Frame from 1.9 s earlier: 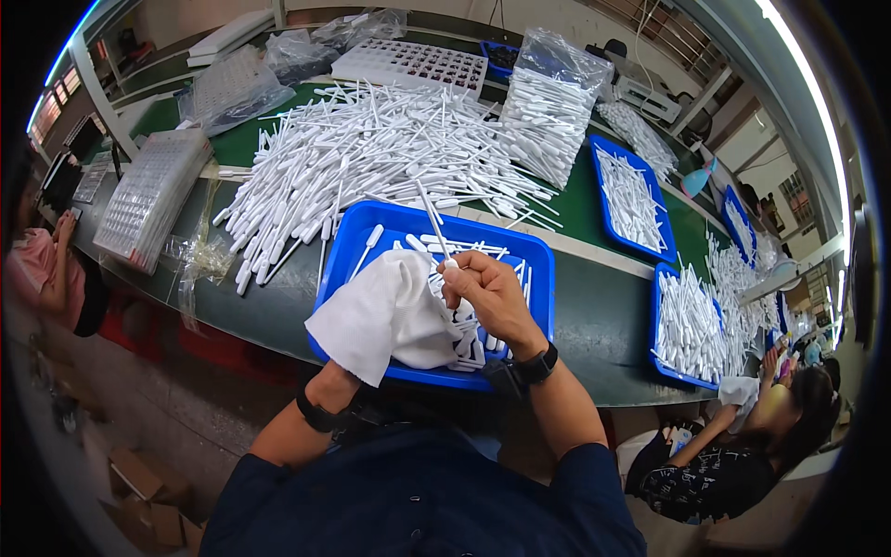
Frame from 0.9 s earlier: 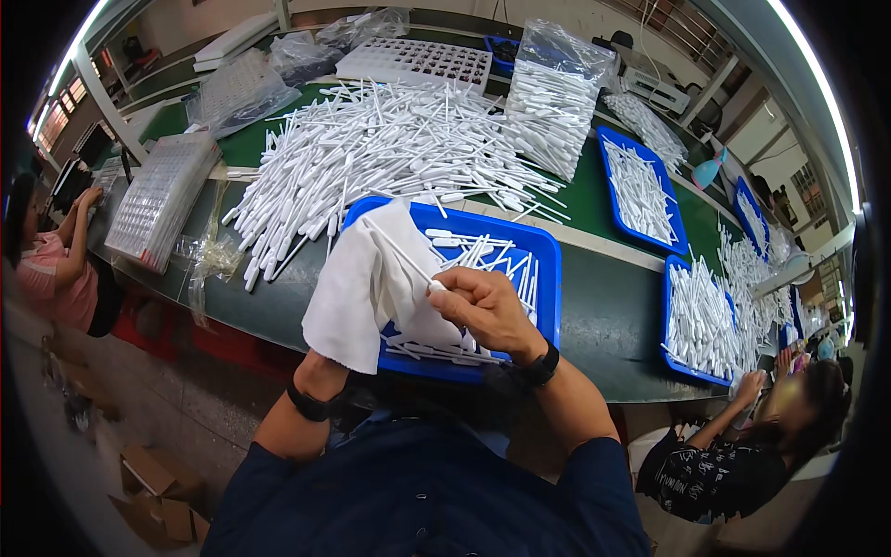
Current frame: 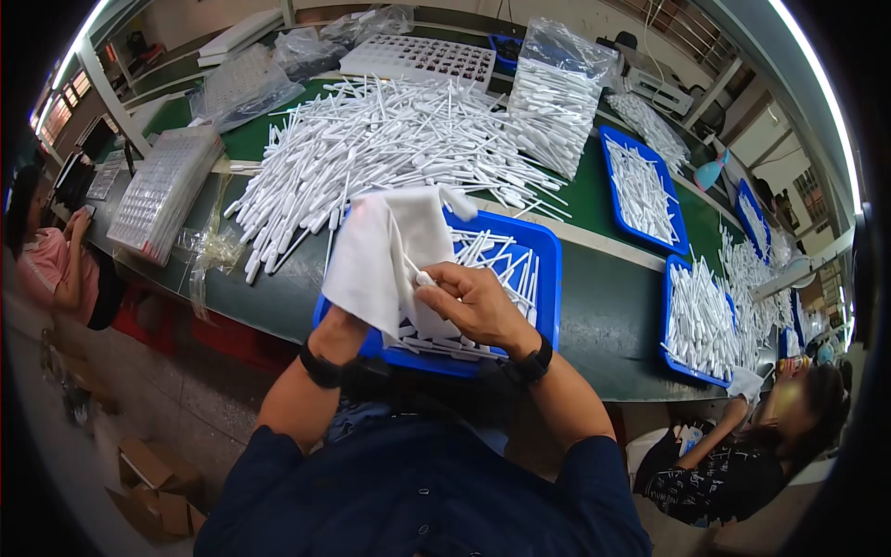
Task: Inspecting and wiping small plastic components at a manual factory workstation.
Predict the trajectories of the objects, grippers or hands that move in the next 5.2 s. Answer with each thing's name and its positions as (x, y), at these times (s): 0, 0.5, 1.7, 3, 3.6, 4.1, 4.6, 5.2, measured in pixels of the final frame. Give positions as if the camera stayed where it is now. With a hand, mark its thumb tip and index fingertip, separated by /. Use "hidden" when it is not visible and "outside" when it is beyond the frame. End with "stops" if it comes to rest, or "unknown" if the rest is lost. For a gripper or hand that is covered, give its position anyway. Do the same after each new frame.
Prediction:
white wiping cloth: (386, 258) (401, 298) (400, 318) (396, 284) (380, 283) (386, 297) (399, 331) (387, 329)
white plastic light-up stick: (414, 269) (445, 245) (465, 257) (438, 293) (389, 306) (403, 316) (476, 301) (467, 306)
left hand: (391, 266)/(397, 241) (433, 285)/(435, 271) (438, 298)/(436, 291) (420, 289)/(423, 268) (365, 321)/(381, 285) (379, 308)/(385, 284) (448, 324)/(447, 322) (450, 326)/(445, 324)
right hand: (423, 293)/(418, 286) (447, 252)/(440, 256) (478, 234)/(463, 248) (451, 297)/(443, 293) (398, 341)/(409, 340) (421, 334)/(420, 325) (504, 275)/(484, 282) (505, 277)/(484, 288)

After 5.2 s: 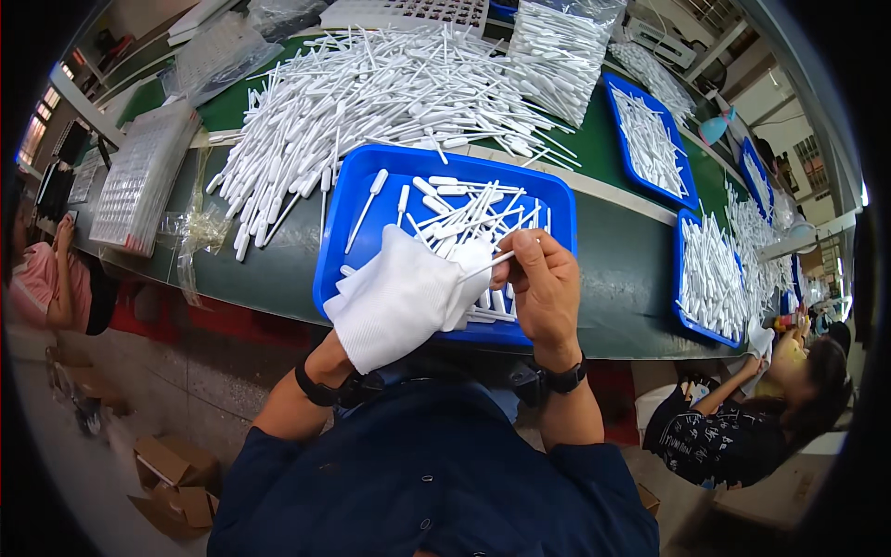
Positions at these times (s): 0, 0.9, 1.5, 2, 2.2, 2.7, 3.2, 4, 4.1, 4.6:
white wiping cloth: (400, 297) (388, 285) (360, 257) (369, 263) (390, 253) (392, 264) (396, 264) (388, 261) (399, 262) (394, 265)
white plastic light-up stick: (486, 266) (471, 254) hidden hidden hidden hidden hidden hidden hidden hidden
white plastic light-up stick: hidden hidden hidden (489, 174) (444, 245) (429, 274) (438, 274) (459, 251) (550, 190) hidden
left hand: (469, 289)/(463, 286) (409, 262)/(417, 256) (371, 237)/(375, 212) (411, 253)/(404, 223) (419, 232)/(424, 212) (411, 255)/(415, 235) (428, 272)/(422, 237) (416, 268)/(420, 244) (398, 249)/(412, 236) (394, 234)/(411, 235)
right hand: (527, 234)/(503, 246) (526, 241)/(514, 238) (412, 123)/(434, 118) (485, 155)/(489, 165) (459, 251)/(453, 260) (425, 290)/(424, 302) (436, 292)/(430, 294) (477, 269)/(473, 277) (544, 219)/(538, 231) (552, 135)/(552, 134)

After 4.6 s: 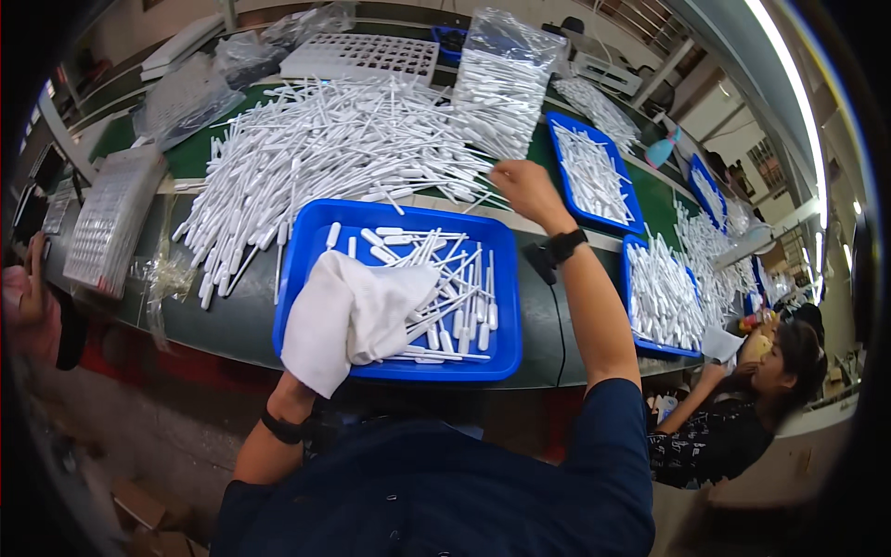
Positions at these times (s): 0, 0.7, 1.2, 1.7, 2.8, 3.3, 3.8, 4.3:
white wiping cloth: (348, 313) (345, 315) (324, 297) (354, 313) (352, 314) (351, 311) (356, 307) (363, 257)
white plastic light-up stick: hidden (422, 163) (388, 286) (604, 173) hidden hidden hidden hidden
white plastic light-up stick: hidden hidden hidden hidden (480, 209) (471, 166) (447, 171) (387, 275)
left hand: (347, 285)/(362, 285) (358, 296)/(365, 285) (332, 260)/(352, 256) (335, 278)/(359, 272) (361, 305)/(363, 293) (374, 314)/(365, 297) (354, 269)/(363, 272) (373, 283)/(378, 246)
right hand: (496, 179)/(497, 178) (411, 163)/(402, 172) (396, 278)/(371, 293) (591, 174)/(592, 172) (493, 202)/(499, 197) (487, 197)/(483, 195) (466, 208)/(451, 205) (407, 293)/(395, 299)

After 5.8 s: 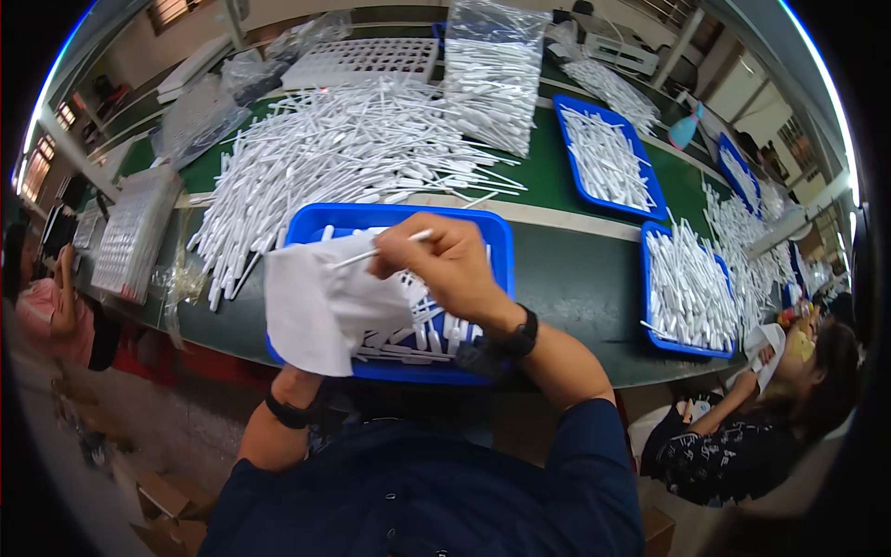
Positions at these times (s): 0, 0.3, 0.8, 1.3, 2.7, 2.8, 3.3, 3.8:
white wiping cloth: (326, 301) (286, 285) (309, 301) (322, 310) (315, 288) (310, 287) (346, 289) (357, 283)
white plastic light-up stick: hidden hidden hidden (504, 145) (390, 199) (391, 196) (352, 237) (343, 232)
left hand: (355, 299)/(341, 263) (269, 298)/(279, 276) (302, 288)/(310, 262) (344, 297)/(336, 273) (307, 275)/(311, 238) (290, 275)/(300, 235) (394, 301)/(394, 271) (372, 289)/(390, 266)
right hand: (394, 243)/(382, 252) (407, 251)/(402, 245) (459, 213)/(462, 211) (492, 165)/(500, 161) (406, 244)/(398, 253) (408, 242)/(399, 251) (378, 285)/(371, 295) (375, 305)/(374, 308)

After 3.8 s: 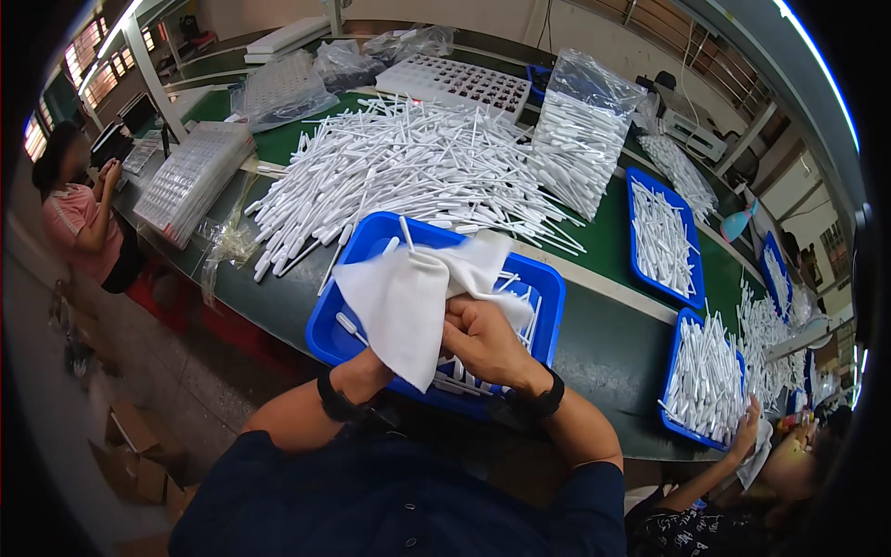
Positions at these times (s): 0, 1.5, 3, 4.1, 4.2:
white wiping cloth: (411, 299) (374, 292) (409, 303) stops
white plastic light-up stick: hidden (505, 232) (400, 245) (408, 270) (408, 271)
left hand: (426, 309)/(446, 291) (358, 285)/(366, 267) (438, 308)/(442, 290) (412, 309)/(431, 281) (410, 307)/(430, 281)
right hand: (427, 325)/(423, 328) (506, 239)/(512, 239) (434, 306)/(431, 301) (434, 310)/(433, 318) (433, 310)/(432, 317)

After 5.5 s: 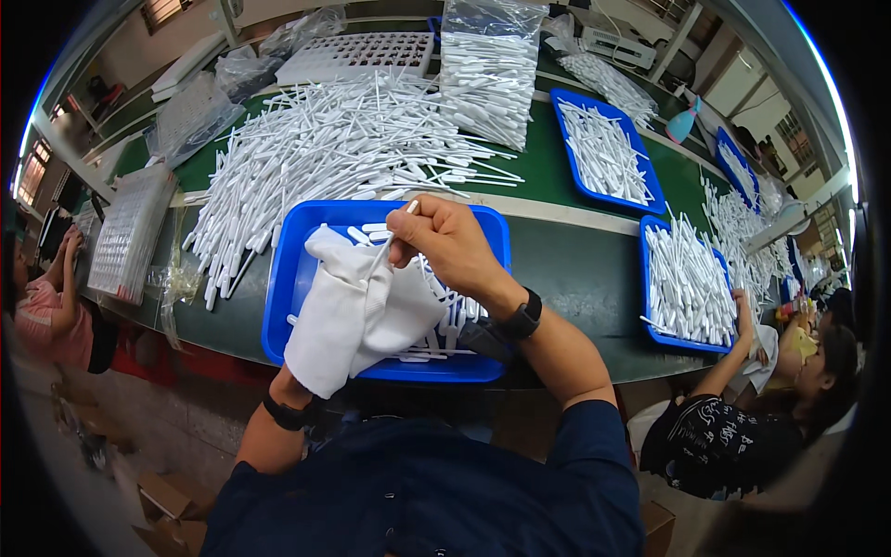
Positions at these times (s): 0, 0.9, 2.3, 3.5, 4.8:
white wiping cloth: (354, 309) (267, 286) (307, 299) (327, 279) (335, 322)
white plastic light-up stick: hidden hidden (441, 196) (361, 273) (371, 253)
left hand: (382, 288)/(387, 271) (298, 272)/(267, 239) (369, 309)/(328, 292) (346, 269)/(331, 234) (344, 280)/(354, 256)
right hand: (394, 219)/(392, 234) (431, 189)/(437, 192) (460, 189)/(467, 193) (364, 290)/(360, 287) (389, 227)/(384, 239)

